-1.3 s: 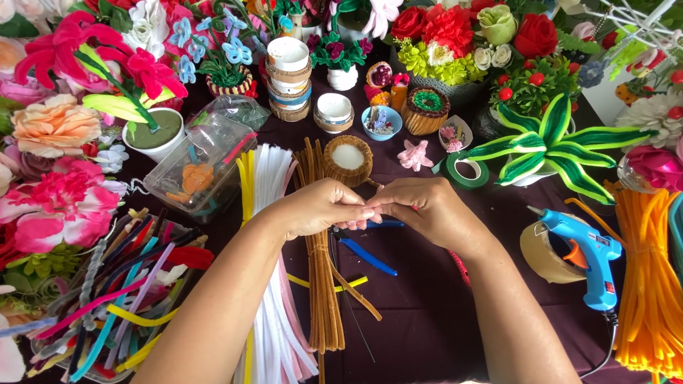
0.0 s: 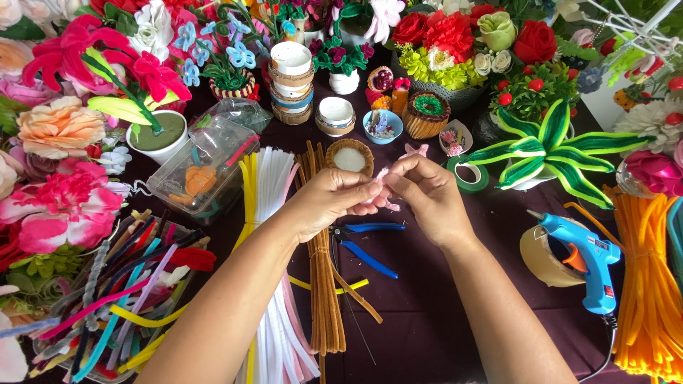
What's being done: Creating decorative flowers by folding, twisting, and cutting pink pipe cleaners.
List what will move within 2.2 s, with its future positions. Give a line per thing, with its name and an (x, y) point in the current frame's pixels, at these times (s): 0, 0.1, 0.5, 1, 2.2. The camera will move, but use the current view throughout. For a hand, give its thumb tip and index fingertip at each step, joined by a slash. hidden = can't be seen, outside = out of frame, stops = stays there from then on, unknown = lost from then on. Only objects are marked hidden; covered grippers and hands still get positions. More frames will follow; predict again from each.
small folded pink pipe cleaner piece: (382, 187) (382, 186) (383, 185) (381, 184) (368, 212)
left hand: (379, 189)/(387, 189) (379, 190)/(387, 190) (380, 187)/(388, 190) (378, 184)/(385, 193) (371, 217)/(374, 226)
right hand: (387, 178)/(388, 176) (389, 180)/(389, 176) (390, 175)/(388, 173) (386, 186)/(386, 180) (372, 210)/(369, 210)

